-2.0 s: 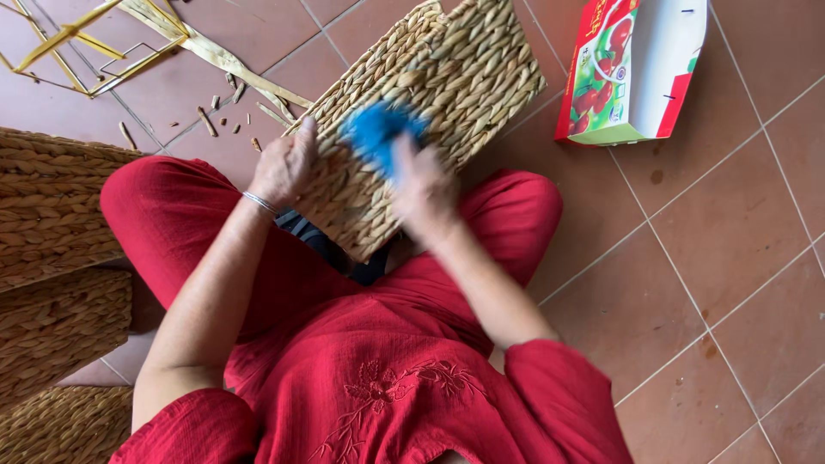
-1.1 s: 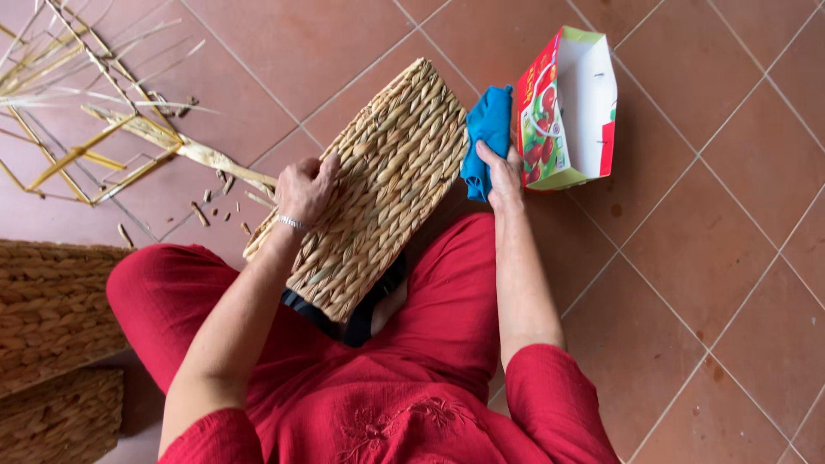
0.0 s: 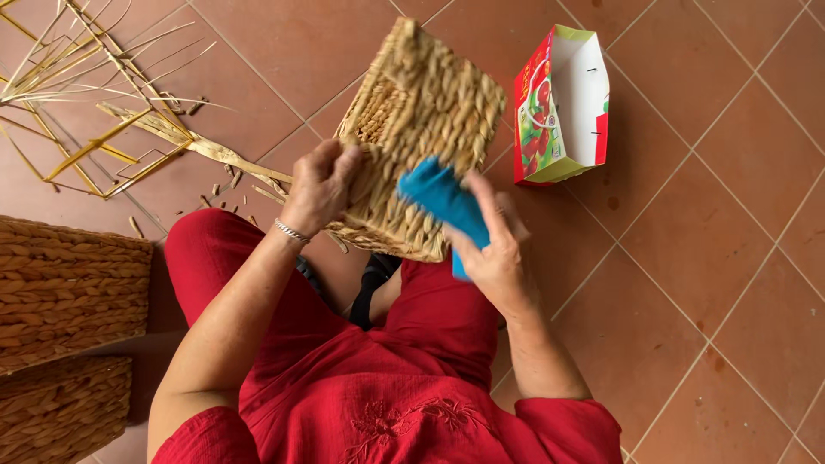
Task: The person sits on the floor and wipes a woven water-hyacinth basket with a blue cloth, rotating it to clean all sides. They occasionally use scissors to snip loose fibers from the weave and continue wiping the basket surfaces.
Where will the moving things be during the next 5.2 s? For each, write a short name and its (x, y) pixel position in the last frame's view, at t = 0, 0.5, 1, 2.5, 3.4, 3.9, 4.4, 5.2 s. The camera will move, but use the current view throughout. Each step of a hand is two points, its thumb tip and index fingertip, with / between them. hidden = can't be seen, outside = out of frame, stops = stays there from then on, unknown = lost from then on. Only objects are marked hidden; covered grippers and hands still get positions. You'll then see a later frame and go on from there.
woven water-hyacinth basket: (412, 139) (401, 176) (417, 169) (405, 176) (415, 184) (424, 174) (415, 170) (413, 169)
blue cloth: (445, 206) (483, 145) (389, 251) (468, 148) (440, 197) (453, 199) (418, 194) (521, 138)
left hand: (358, 148)/(360, 148) (381, 171)/(383, 176) (370, 175)/(369, 181) (379, 178)/(380, 182) (454, 80)/(437, 89) (408, 138)/(391, 158) (377, 172)/(370, 186) (342, 162)/(341, 168)
right hand: (450, 226)/(474, 174) (477, 169)/(496, 140) (408, 271)/(402, 247) (472, 169)/(490, 136) (438, 223)/(461, 186) (450, 219)/(475, 185) (438, 222)/(444, 184) (511, 145)/(530, 124)

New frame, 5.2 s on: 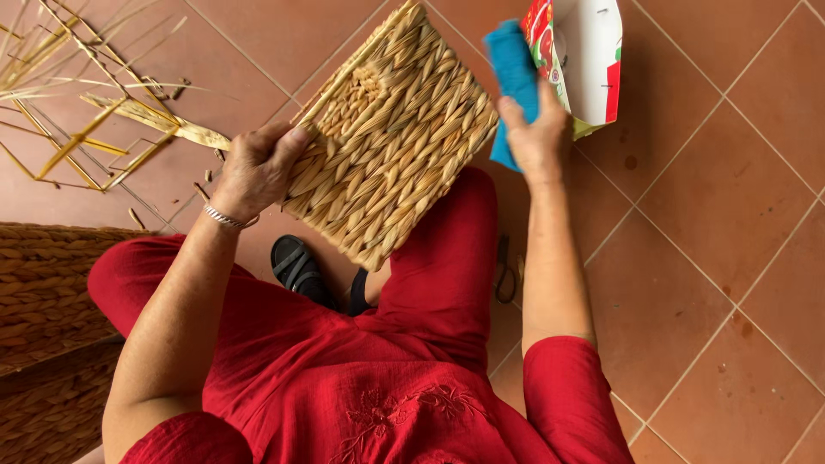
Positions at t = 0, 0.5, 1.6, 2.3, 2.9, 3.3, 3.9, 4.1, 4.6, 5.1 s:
woven water-hyacinth basket: (387, 135) (274, 178) (352, 137) (349, 132) (351, 119) (348, 134) (355, 123) (350, 141) (362, 126) (356, 135)
blue cloth: (513, 88) (382, 173) (360, 156) (380, 40) (294, 206) (386, 17) (297, 244) (385, 46) (285, 244) (346, 70)
left hand: (301, 134)/(305, 142) (191, 67)/(217, 78) (253, 186)/(261, 184) (265, 184)/(279, 203) (263, 181)/(279, 200) (277, 188)/(287, 199) (259, 184)/(272, 194) (261, 184)/(273, 193) (264, 186)/(281, 212) (241, 182)/(278, 197)
right hand: (501, 97)/(523, 68) (378, 187)/(376, 157) (363, 171)/(370, 131) (381, 79)/(378, 35) (329, 234)/(299, 209) (411, 46)/(391, 19) (331, 243)/(321, 232) (403, 77)/(390, 48) (324, 249)/(298, 241) (359, 109)/(347, 77)

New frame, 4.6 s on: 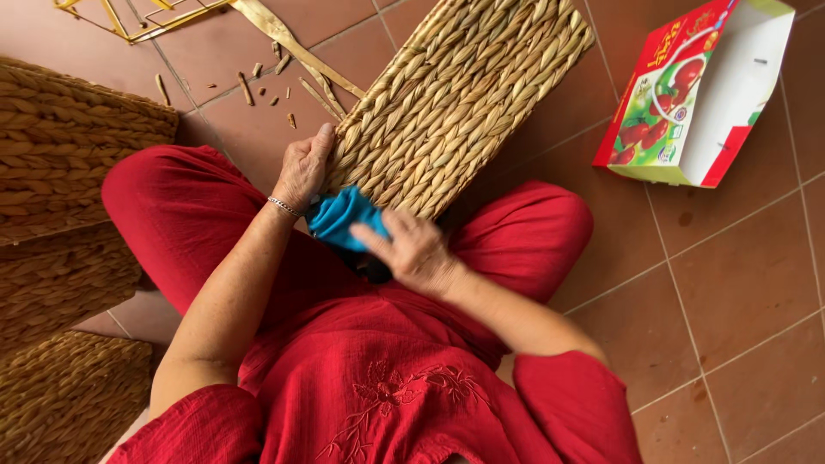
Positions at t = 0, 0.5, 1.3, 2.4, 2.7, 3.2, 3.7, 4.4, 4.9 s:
woven water-hyacinth basket: (454, 101) (443, 107) (449, 108) (448, 134) (452, 120) (446, 114) (440, 101) (476, 47) (482, 46)
blue cloth: (346, 219) (477, 43) (428, 119) (539, 46) (453, 110) (584, 13) (596, 3) (513, 150) (587, 75)
left hand: (324, 128)/(331, 160) (303, 117)/(333, 142) (350, 125)/(362, 147) (371, 131)/(400, 151) (368, 125)/(399, 141) (385, 135)/(393, 154) (414, 32)/(406, 51) (362, 144)/(369, 137) (381, 42)/(397, 59)
right hand: (384, 237)/(362, 222) (468, 90)/(477, 53) (432, 154)/(431, 146) (528, 85)/(545, 52) (452, 151)/(463, 120) (571, 45)/(596, 7) (601, 3)/outside (506, 194)/(534, 165) (535, 153)/(595, 105)

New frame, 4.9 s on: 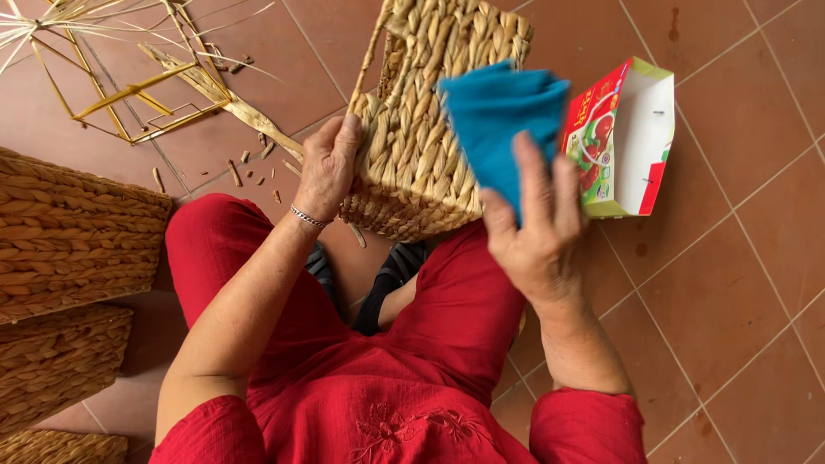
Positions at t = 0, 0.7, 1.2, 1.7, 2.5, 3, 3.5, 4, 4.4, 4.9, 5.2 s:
woven water-hyacinth basket: (432, 119) (426, 103) (426, 113) (434, 116) (428, 131) (444, 131) (450, 151) (420, 163) (439, 159) (470, 159) (465, 153)
blue cloth: (503, 126) (394, 124) (464, 3) (475, 36) (501, 55) (474, 75) (497, 108) (455, 118) (483, 121) (518, 101) (518, 101)
dark metal scissors: hidden hidden hidden hidden hidden hidden hidden (492, 331) (503, 318) (548, 310) (516, 290)
left hand: (352, 121)/(366, 133) (331, 108)/(344, 144) (342, 117)/(357, 147) (349, 120)/(370, 149) (368, 130)/(375, 114) (382, 153)/(382, 130) (397, 175)/(394, 152) (371, 177)/(374, 156) (391, 179)/(381, 148) (425, 181)/(431, 174) (436, 167)/(434, 164)
right hand: (479, 187)/(511, 145) (398, 168)/(403, 119) (450, 26)/outside (476, 73)/(491, 46) (499, 91)/(508, 46) (535, 77)/(549, 74) (562, 231)/(557, 225) (511, 321)/(522, 327) (493, 317)/(514, 321) (548, 300)/(554, 293) (493, 304)/(530, 254)

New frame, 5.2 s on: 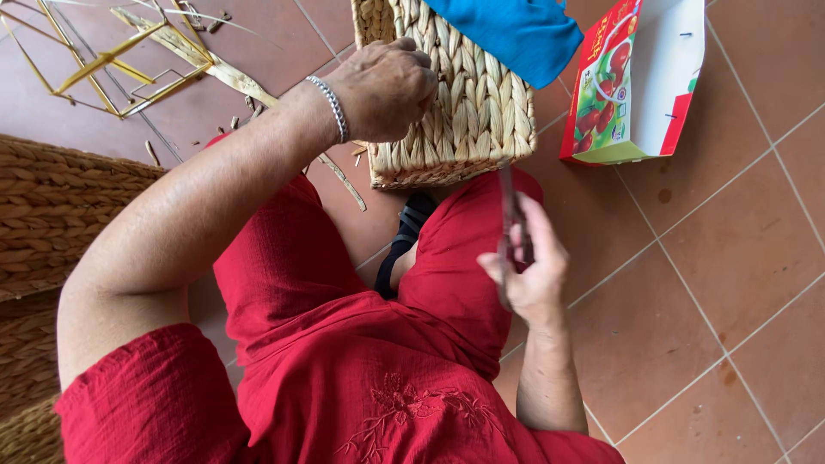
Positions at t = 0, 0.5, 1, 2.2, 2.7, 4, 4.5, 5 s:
woven water-hyacinth basket: (449, 88) (438, 70) (438, 62) (434, 62) (438, 64) (447, 69) (434, 41) (450, 47)
blue cloth: (509, 34) (509, 34) (509, 34) (509, 34) (509, 34) (509, 34) (457, 28) (458, 147)
dark metal scissors: (509, 237) (440, 189) (444, 191) (446, 196) (438, 188) hidden hidden hidden
left hand: (418, 106)/(416, 104) (418, 109)/(421, 108) (425, 117)/(447, 98) (441, 116)/(446, 110) (442, 111)/(444, 109) (415, 116)/(404, 78) (411, 83)/(422, 82) outside
right hand: (485, 254)/(526, 198) (422, 215)/(453, 153) (435, 201)/(454, 149) (432, 207)/(453, 156) (415, 201)/(447, 141) (594, 183)/(607, 173) (462, 83)/(469, 21) (466, 189)/(470, 140)

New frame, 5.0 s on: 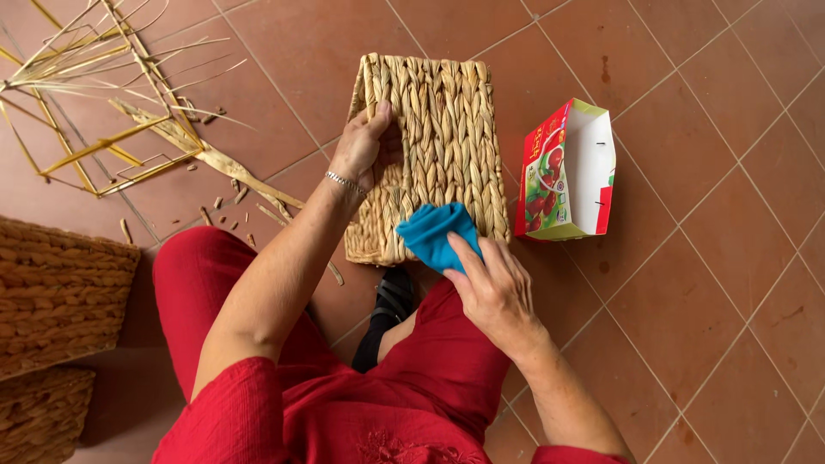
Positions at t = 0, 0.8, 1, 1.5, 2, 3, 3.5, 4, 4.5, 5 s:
woven water-hyacinth basket: (428, 157) (376, 168) (383, 172) (380, 178) (356, 183) (356, 196) (365, 194) (361, 185) (357, 187) (374, 170)
blue cloth: (440, 236) (440, 217) (382, 248) (388, 111) (344, 291) (416, 112) (315, 243) (319, 195) (448, 127) (448, 172)
left hand: (386, 97)/(395, 116) (332, 263)/(342, 258) (335, 287)/(344, 265) (326, 238)/(344, 241) (295, 229)/(306, 244) (283, 221)/(286, 236) (278, 226)/(282, 240) (280, 223)/(285, 236) (294, 239)/(294, 253) (314, 189)/(330, 220)
right hand: (449, 271)/(453, 232) (440, 255)/(450, 222) (391, 277)/(383, 241) (387, 129)/(393, 113) (369, 288)/(352, 271) (409, 134)/(414, 109) (348, 241)/(333, 229) (345, 203)/(342, 199) (441, 122)/(458, 105) (443, 184)/(436, 179)

